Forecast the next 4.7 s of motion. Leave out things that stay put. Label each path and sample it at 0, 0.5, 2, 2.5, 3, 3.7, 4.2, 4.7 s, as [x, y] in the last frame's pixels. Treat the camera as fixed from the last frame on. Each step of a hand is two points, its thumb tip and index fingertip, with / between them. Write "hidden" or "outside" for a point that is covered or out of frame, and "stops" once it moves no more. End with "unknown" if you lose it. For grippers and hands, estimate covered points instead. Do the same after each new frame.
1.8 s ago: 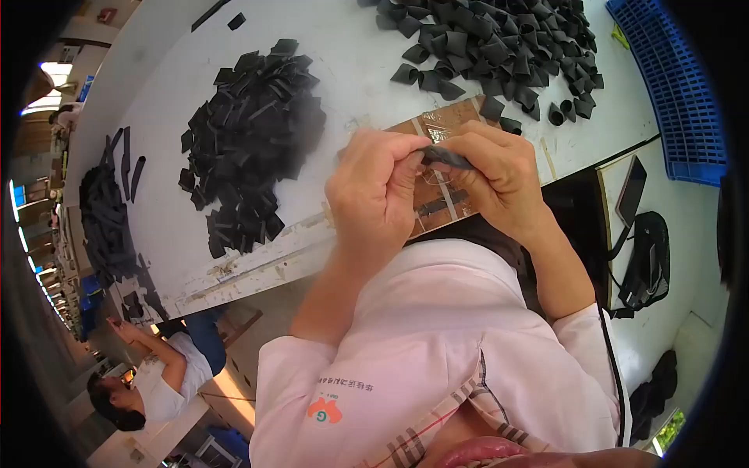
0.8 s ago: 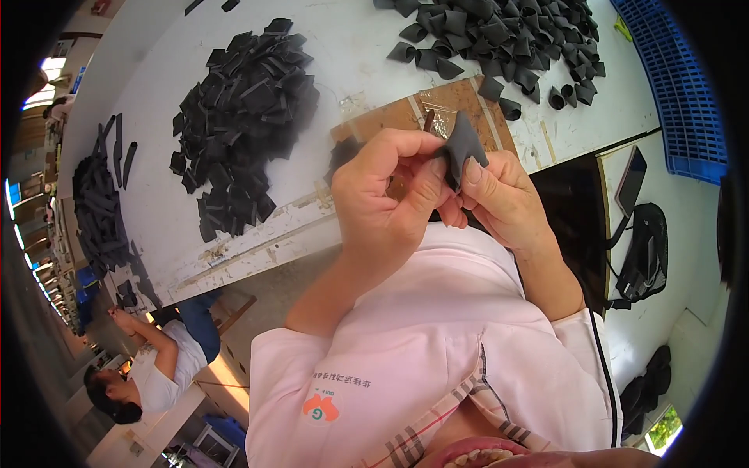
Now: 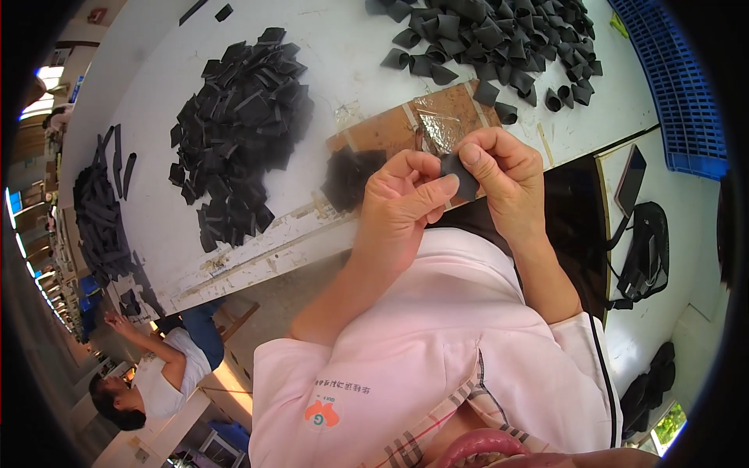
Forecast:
black fabric sleeve: hidden hidden hidden hidden [447, 193] [437, 174] [431, 186] [418, 151]
left hand: [448, 184]/[441, 173] [310, 174]/[309, 173] [331, 178]/[326, 175] [324, 175]/[322, 175] [425, 204]/[434, 194] [441, 192]/[439, 188] [415, 178]/[414, 169] [385, 152]/[397, 127]
right hand: [465, 146]/[459, 154] [452, 97]/[470, 51] [471, 96]/[465, 92] [417, 197]/[419, 185] [458, 170]/[441, 185] [448, 189]/[451, 185] [449, 171]/[450, 183] [424, 118]/[429, 152]

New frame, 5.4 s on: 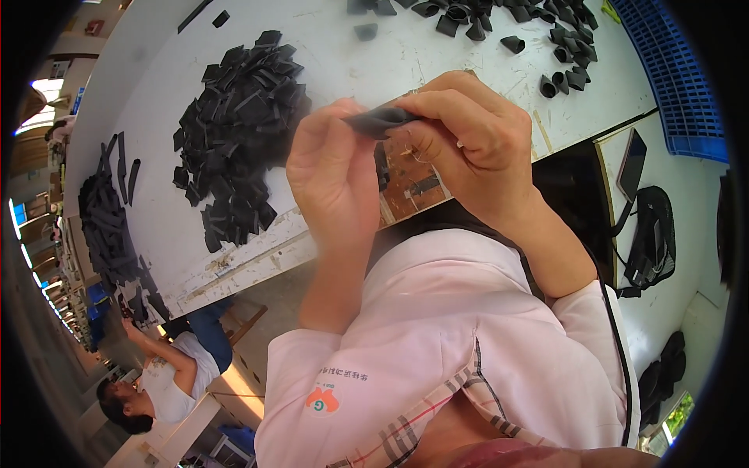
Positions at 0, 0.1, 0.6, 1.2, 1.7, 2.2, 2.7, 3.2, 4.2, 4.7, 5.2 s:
black fabric sleeve: [382, 121] [384, 123] [384, 127] [394, 104] [428, 134] [492, 74] [505, 59] stops
black fabric sleeve: hidden hidden hidden hidden hidden hidden hidden hidden [403, 157] [417, 157] [402, 118]
left hand: [336, 128]/[347, 112] [340, 132]/[350, 115] [342, 134]/[350, 118] [384, 104]/[384, 90] [421, 165]/[413, 154] [353, 160]/[348, 152] [350, 141]/[342, 145] [358, 129]/[340, 141] [389, 158]/[383, 149] [399, 161]/[394, 149] [370, 114]/[388, 93]
right hand: [397, 133]/[413, 113] [405, 128]/[418, 114] [404, 125]/[413, 114] [410, 105]/[419, 97] [445, 151]/[435, 167] [498, 75]/[485, 80] [443, 152]/[439, 160] [421, 169]/[418, 172] [418, 163]/[418, 154] [439, 155]/[436, 162] [407, 85]/[424, 123]

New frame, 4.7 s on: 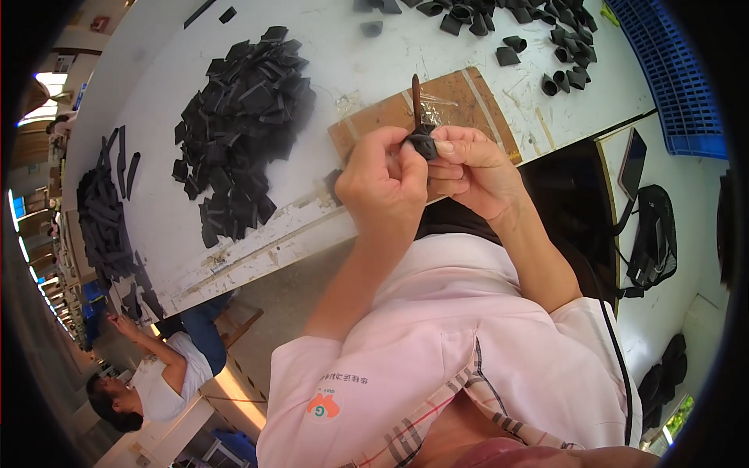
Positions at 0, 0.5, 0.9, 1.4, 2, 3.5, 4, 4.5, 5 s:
black fabric sleeve: [421, 143] [408, 99] [408, 99] [412, 103] [388, 92] [447, 91] [442, 137] [438, 139] [437, 145]
left hand: [403, 148]/[398, 135] [376, 95]/[394, 76] [377, 92]/[385, 73] [394, 89]/[367, 54] [359, 99]/[362, 84] [431, 140]/[404, 110] [429, 152]/[419, 144] [424, 157]/[422, 153] [430, 161]/[419, 152]
right hand: [443, 140]/[440, 148] [414, 64]/[429, 104] [414, 70]/[417, 103] [414, 84]/[421, 108] [413, 107]/[420, 89] [476, 92]/[458, 117] [461, 145]/[468, 139] [460, 146]/[465, 142] [454, 156]/[458, 146]

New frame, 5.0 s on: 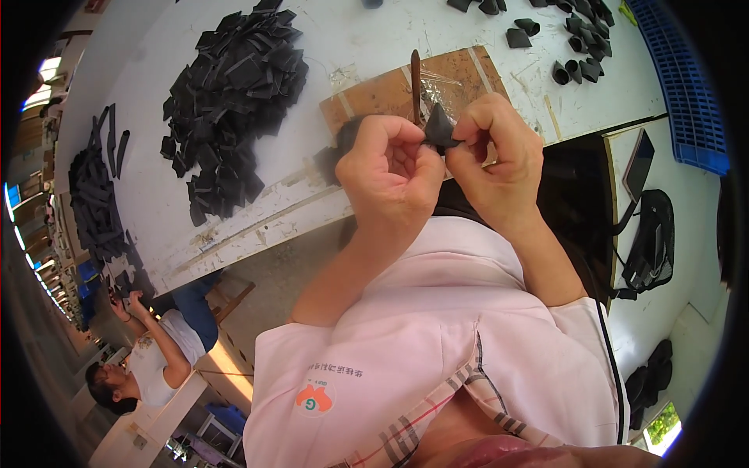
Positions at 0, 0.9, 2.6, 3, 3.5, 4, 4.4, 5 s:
black fabric sleeve: [439, 129] [428, 143] hidden hidden hidden hidden hidden hidden
black fabric sleeve: hidden hidden [366, 142] [428, 150] [437, 159] [419, 138] [420, 142] [417, 91]
left hand: [431, 146]/[419, 136] [417, 117]/[419, 123] [338, 141]/[338, 139] [387, 152]/[398, 144] [413, 160]/[413, 155] [412, 142]/[408, 142] [412, 143]/[407, 124] [385, 93]/[397, 76]
right hand: [457, 142]/[463, 132] [452, 143]/[454, 130] [398, 159]/[387, 144] [434, 133]/[425, 144] [439, 145]/[427, 152] [429, 141]/[429, 133] [443, 127]/[436, 135] [423, 62]/[428, 94]

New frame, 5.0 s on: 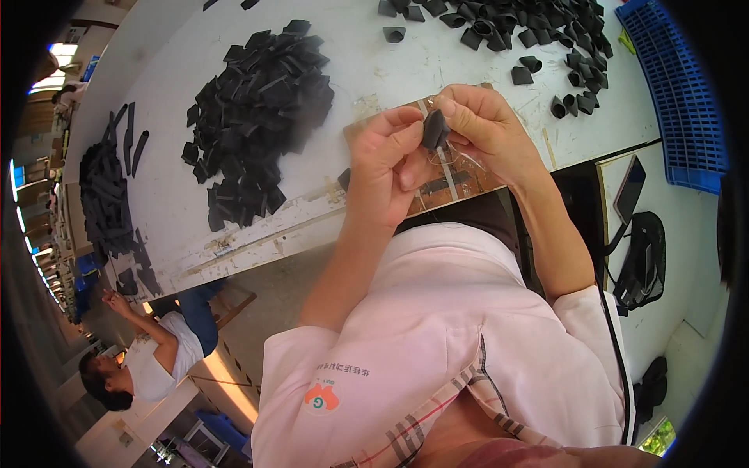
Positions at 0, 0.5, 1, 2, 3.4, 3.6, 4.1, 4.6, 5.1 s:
black fabric sleeve: [434, 129] [422, 118] [407, 118] hidden hidden hidden hidden hidden hidden
black fabric sleeve: hidden hidden hidden hidden [433, 155] [445, 168] [430, 120] [446, 126] [413, 117]
left hand: [408, 128]/[419, 115] [386, 105]/[392, 97] [371, 117]/[379, 110] [385, 180]/[377, 174] [426, 161]/[418, 153] [435, 172]/[429, 156] [398, 117]/[405, 101] [437, 119]/[434, 91] [378, 116]/[383, 101]
right hand: [441, 105]/[443, 131] [430, 141]/[446, 112] [439, 123]/[445, 116] [439, 167]/[434, 176] [450, 161]/[448, 154] [457, 157]/[455, 154] [445, 89]/[447, 125] [444, 137]/[457, 106] [436, 127]/[445, 116]

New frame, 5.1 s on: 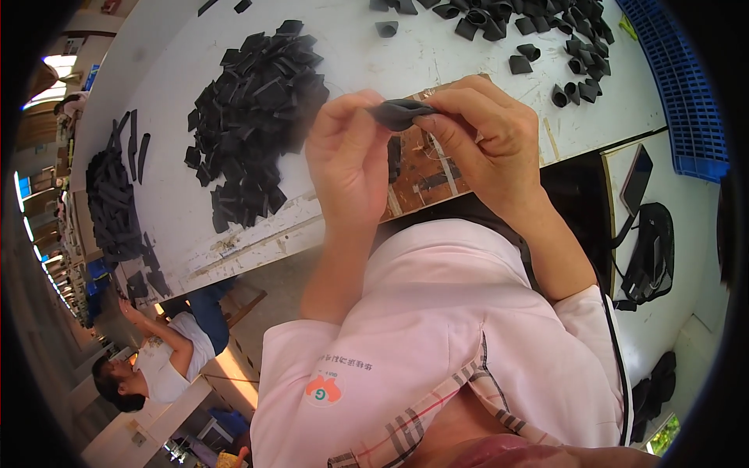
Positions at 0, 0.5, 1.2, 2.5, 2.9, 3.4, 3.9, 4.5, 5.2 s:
black fabric sleeve: hidden hidden [351, 173] [435, 163] [423, 155] [422, 147] [421, 126] [433, 122] [434, 122]
left hand: [362, 115]/[366, 99] [377, 122]/[380, 111] [339, 176]/[329, 173] [416, 163]/[420, 160] [410, 161]/[410, 159] [408, 153]/[405, 138] [385, 127]/[385, 102] [419, 117]/[417, 95] [412, 113]/[413, 104]
right hand: [425, 123]/[433, 111] [433, 128]/[441, 122] [446, 116]/[440, 114] [440, 154]/[424, 157] [431, 158]/[438, 140] [434, 148]/[436, 141] [429, 98]/[441, 133] [425, 141]/[444, 103] [425, 133]/[428, 114]

